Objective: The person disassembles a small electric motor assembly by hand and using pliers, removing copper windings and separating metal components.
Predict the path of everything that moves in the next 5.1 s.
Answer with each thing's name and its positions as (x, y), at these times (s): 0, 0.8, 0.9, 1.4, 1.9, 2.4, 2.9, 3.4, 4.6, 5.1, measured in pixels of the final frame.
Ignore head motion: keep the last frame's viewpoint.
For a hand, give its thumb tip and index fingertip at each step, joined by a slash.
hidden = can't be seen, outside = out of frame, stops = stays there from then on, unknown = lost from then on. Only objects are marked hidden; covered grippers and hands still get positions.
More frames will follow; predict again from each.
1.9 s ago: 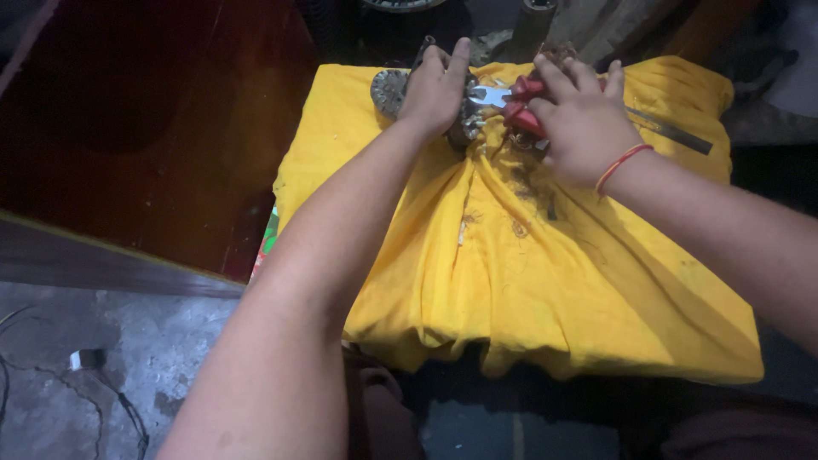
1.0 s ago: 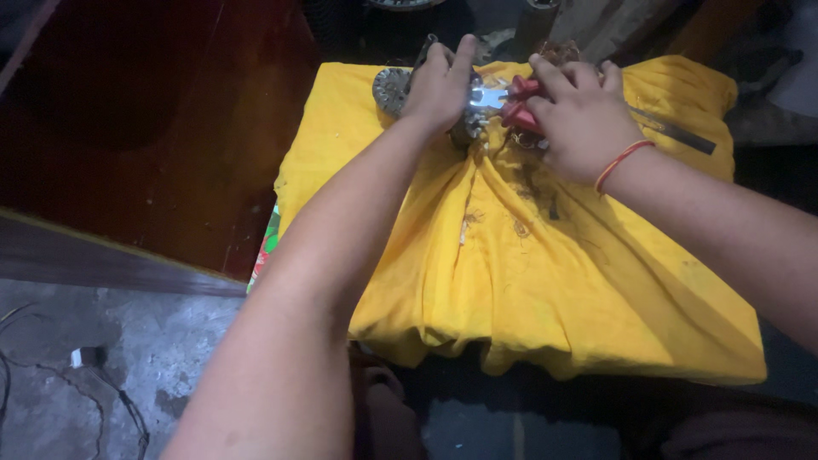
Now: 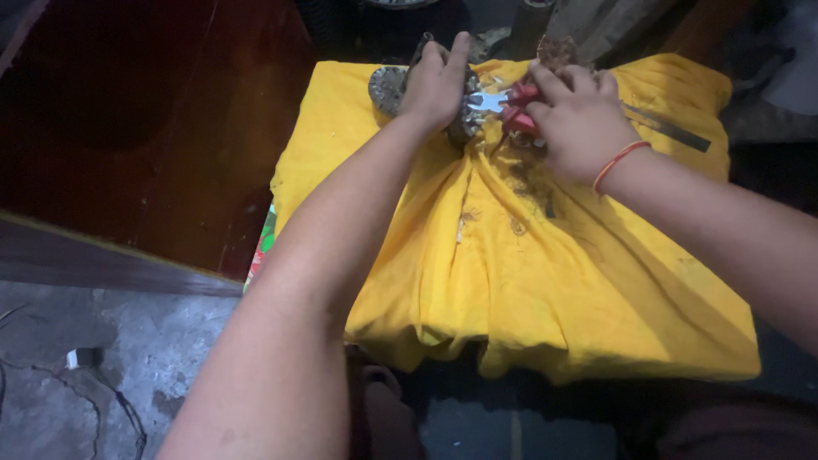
red-handled cutting pliers: (518, 107) (515, 110) (513, 112) (511, 120) (492, 153) (548, 27) (505, 140) (505, 137) (488, 151) (546, 96)
left hand: (462, 36)/(449, 63) (464, 37)/(445, 64) (462, 37)/(445, 63) (459, 34)/(443, 66) (455, 45)/(441, 63) (429, 50)/(426, 82) (452, 35)/(433, 66) (450, 38)/(434, 68) (444, 56)/(425, 62) (443, 57)/(421, 68)
right hand: (540, 158)/(533, 114) (543, 167)/(537, 125) (539, 170)/(538, 130) (536, 162)/(540, 135) (508, 196)/(492, 169) (526, 93)/(514, 49) (519, 184)/(500, 147) (520, 178)/(494, 139) (506, 194)/(491, 167) (546, 146)/(518, 103)

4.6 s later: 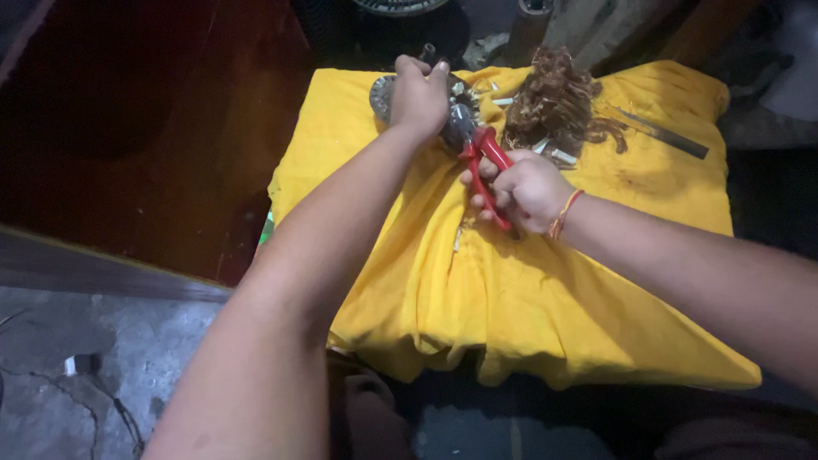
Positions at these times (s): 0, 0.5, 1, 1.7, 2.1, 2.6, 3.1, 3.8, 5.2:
red-handled cutting pliers: (483, 158) (561, 96) (524, 131) (509, 132) (509, 137) (538, 126) (526, 188) stops
round metal motor stator: (458, 110) (454, 115) (457, 119) (459, 120) (461, 120) (466, 119) (481, 117) stops
left hand: (441, 66)/(422, 72) (439, 67)/(418, 77) (437, 59)/(424, 74) (442, 58)/(427, 73) (445, 63)/(428, 75) (449, 67)/(429, 76) (474, 74)/(470, 76) (471, 97)/(478, 78) (475, 86)/(483, 101)
right hand: (502, 201)/(487, 174) (540, 153)/(511, 112) (524, 172)/(508, 139) (518, 173)/(506, 144) (511, 168)/(500, 160) (519, 163)/(504, 142) (496, 116)/(496, 99) (498, 112)/(500, 101) (506, 102)/(500, 111)

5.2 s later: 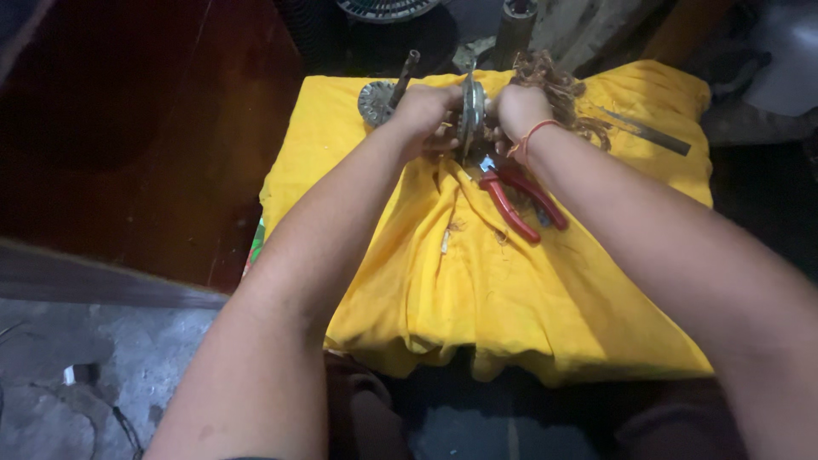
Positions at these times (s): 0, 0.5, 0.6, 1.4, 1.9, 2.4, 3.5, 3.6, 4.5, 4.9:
round metal motor stator: (470, 118) (464, 115) (463, 115) (467, 115) (456, 116) (453, 117) (448, 122) (444, 123) (449, 114) (456, 101)
left hand: (461, 87)/(470, 102) (451, 90)/(449, 100) (449, 95)/(443, 102) (451, 100)/(455, 110) (442, 94)/(451, 104) (441, 95)/(450, 110) (428, 109)/(441, 118) (426, 112)/(443, 115) (427, 102)/(428, 104) (479, 98)/(424, 66)
right hand: (493, 102)/(487, 111) (480, 102)/(480, 102) (477, 100)/(477, 100) (487, 93)/(476, 97) (473, 97)/(466, 100) (474, 102)/(469, 97) (464, 101)/(456, 104) (462, 100)/(456, 112) (460, 100)/(458, 97) (469, 98)/(464, 102)

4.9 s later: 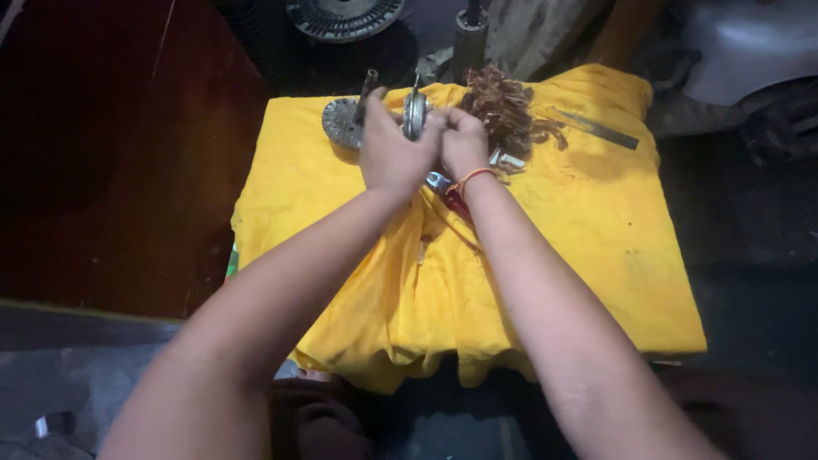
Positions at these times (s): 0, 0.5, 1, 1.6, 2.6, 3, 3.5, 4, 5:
left hand: (434, 118)/(379, 90) (423, 124)/(403, 113) (421, 125)/(403, 118) (421, 129)/(402, 119) (418, 140)/(397, 125) (420, 141)/(400, 123) (420, 139)/(403, 124) (409, 135)/(391, 125) (417, 138)/(399, 118)
right hand: (430, 116)/(425, 120) (429, 117)/(429, 114) (434, 112)/(425, 116) (434, 110)/(425, 120) (427, 125)/(426, 103) (427, 120)/(429, 103) (430, 119)/(428, 113) (423, 118)/(419, 118) (423, 119)/(430, 117)

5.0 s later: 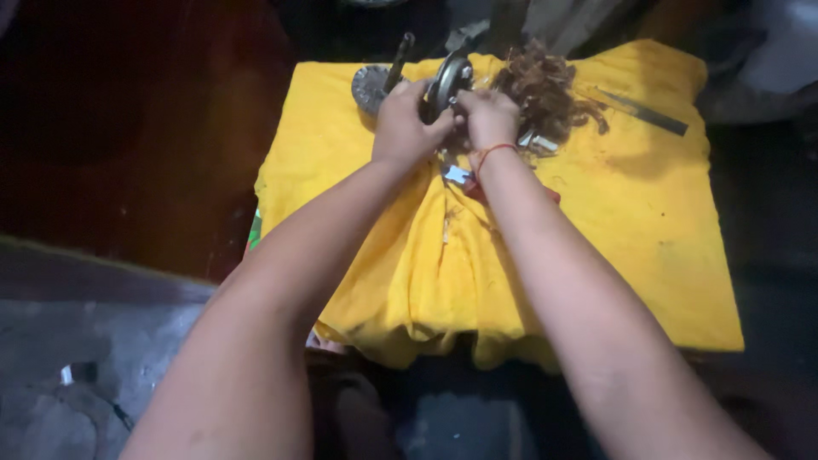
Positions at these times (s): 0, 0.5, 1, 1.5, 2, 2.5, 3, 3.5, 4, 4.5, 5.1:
left hand: (455, 114)/(438, 92) (463, 119)/(445, 89) (462, 110)/(438, 83) (459, 111)/(444, 77) (451, 109)/(433, 77) (431, 85)/(431, 86) (431, 90)/(420, 89) (419, 80)/(422, 81) (438, 92)/(448, 92) (441, 90)/(437, 96) (429, 92)/(434, 94)
right hand: (460, 95)/(467, 93) (471, 97)/(468, 91) (465, 93)/(486, 76) (452, 88)/(478, 62) (471, 96)/(478, 77) (470, 100)/(476, 78) (471, 104)/(474, 79) (467, 115)/(485, 74) (465, 107)/(474, 73) (471, 103)/(484, 75) (461, 95)/(456, 87)

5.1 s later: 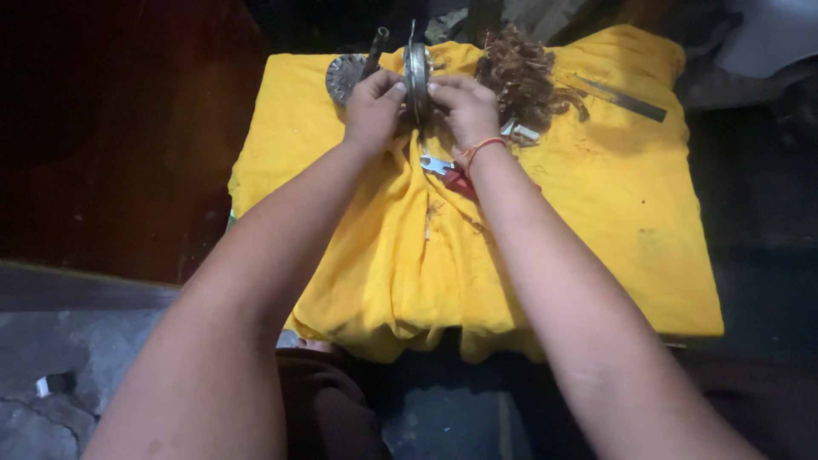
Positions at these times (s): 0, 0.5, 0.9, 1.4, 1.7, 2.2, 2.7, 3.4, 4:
left hand: (403, 85)/(408, 87) (398, 93)/(400, 91) (407, 95)/(405, 93) (410, 89)/(414, 87) (406, 91)/(412, 87) (408, 89)/(413, 89) (415, 89)/(412, 90) stops
right hand: (435, 88)/(430, 80) (414, 112)/(422, 96) (411, 107)/(426, 94) (438, 86)/(435, 84) (439, 85)/(430, 78) (439, 85)/(429, 83) (440, 105)/(429, 82) (427, 111)/(430, 80) (447, 90)/(437, 81)

